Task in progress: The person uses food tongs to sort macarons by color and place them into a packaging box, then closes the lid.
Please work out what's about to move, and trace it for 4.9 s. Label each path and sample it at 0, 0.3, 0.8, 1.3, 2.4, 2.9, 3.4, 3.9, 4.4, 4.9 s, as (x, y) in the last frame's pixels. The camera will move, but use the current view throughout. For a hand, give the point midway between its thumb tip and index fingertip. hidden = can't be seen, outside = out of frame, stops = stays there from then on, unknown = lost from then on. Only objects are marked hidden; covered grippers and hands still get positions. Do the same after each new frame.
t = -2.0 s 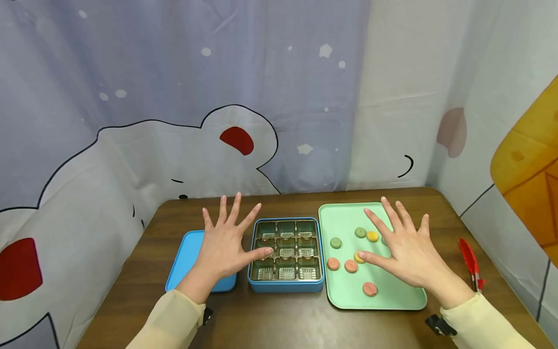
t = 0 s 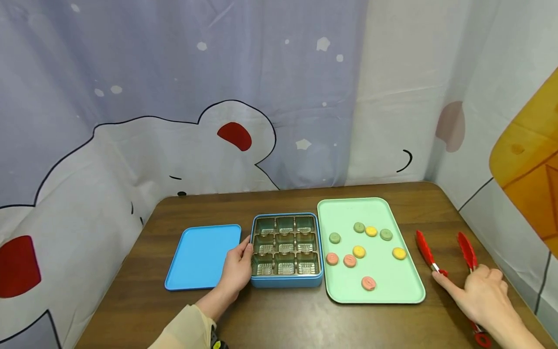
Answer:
red food tongs: (459, 279) (459, 279) (460, 274) (464, 262) (413, 286) (396, 290) (393, 289) (391, 288) stops
right hand: (449, 277) (450, 280) (456, 274) (456, 263) (395, 268) (384, 281) (381, 281) (383, 285) (382, 283) (380, 279)

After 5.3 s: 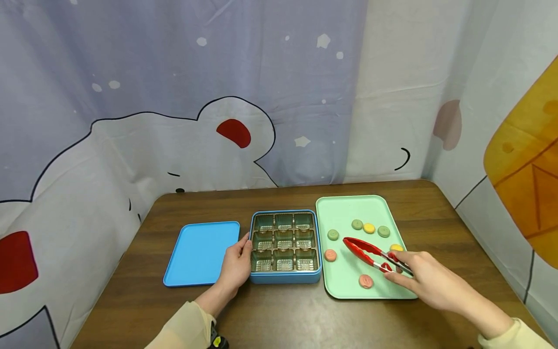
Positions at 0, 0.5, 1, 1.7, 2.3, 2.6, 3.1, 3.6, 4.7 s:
red food tongs: (392, 266) (382, 242) (356, 225) (349, 212) (370, 247) (373, 258) (375, 265) (375, 268) (381, 257)
pink macaron: (330, 255) (330, 255) (330, 255) (330, 255) (330, 255) (330, 255) (330, 255) (330, 253) (336, 239)
right hand: (378, 265) (370, 245) (348, 233) (342, 219) (365, 254) (366, 264) (366, 272) (369, 274) (371, 260)

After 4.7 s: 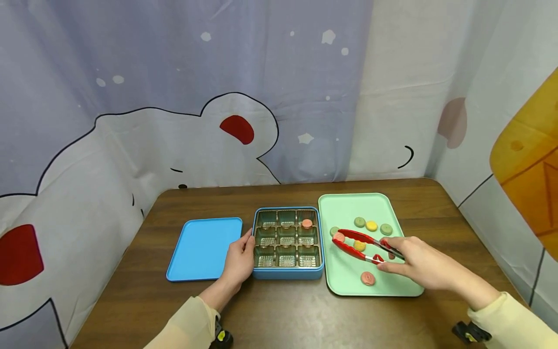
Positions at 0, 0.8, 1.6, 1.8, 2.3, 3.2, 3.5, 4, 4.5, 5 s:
red food tongs: (384, 255) (360, 222) (309, 217) (306, 217) (302, 217) (367, 228) (391, 239) (410, 265) (418, 289) (419, 296)
pink macaron: (338, 237) (316, 206) (272, 206) (269, 207) (268, 226) stops
right hand: (373, 258) (353, 229) (303, 223) (299, 222) (298, 225) (360, 234) (381, 242) (396, 262) (404, 286) (410, 302)

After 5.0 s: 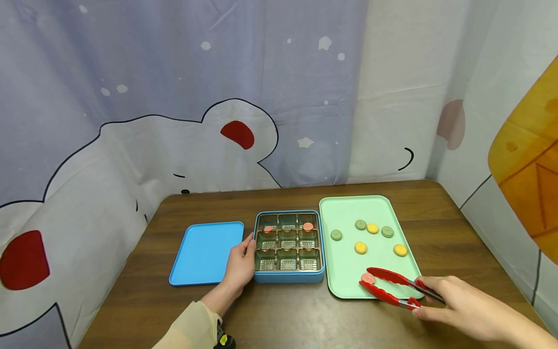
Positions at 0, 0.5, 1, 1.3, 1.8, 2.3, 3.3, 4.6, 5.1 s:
red food tongs: (419, 298) (422, 297) (414, 284) (406, 267) (375, 252) (347, 241) (309, 239) (388, 234) (404, 236)
pink macaron: (368, 278) (369, 278) (363, 264) (355, 250) (327, 236) (301, 227) (268, 231) (268, 247) (268, 247)
right hand: (411, 304) (411, 303) (403, 284) (397, 273) (365, 254) (339, 247) (300, 241) (381, 240) (394, 240)

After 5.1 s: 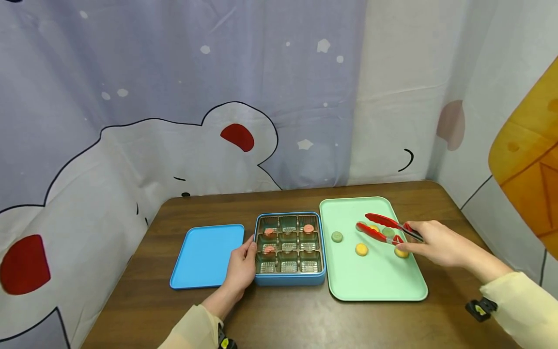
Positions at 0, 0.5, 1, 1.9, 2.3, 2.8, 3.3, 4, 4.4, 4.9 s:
red food tongs: (405, 238) (408, 241) (409, 243) (412, 243) (412, 243) (411, 248) (410, 243) (363, 240) (336, 250) (320, 259)
yellow macaron: (373, 229) (373, 229) (373, 229) (373, 229) (373, 232) (371, 236) (367, 229) (318, 228) (291, 241) (276, 253)
right hand: (395, 242) (399, 245) (398, 242) (402, 245) (404, 250) (403, 253) (398, 243) (355, 247) (334, 257) (318, 264)

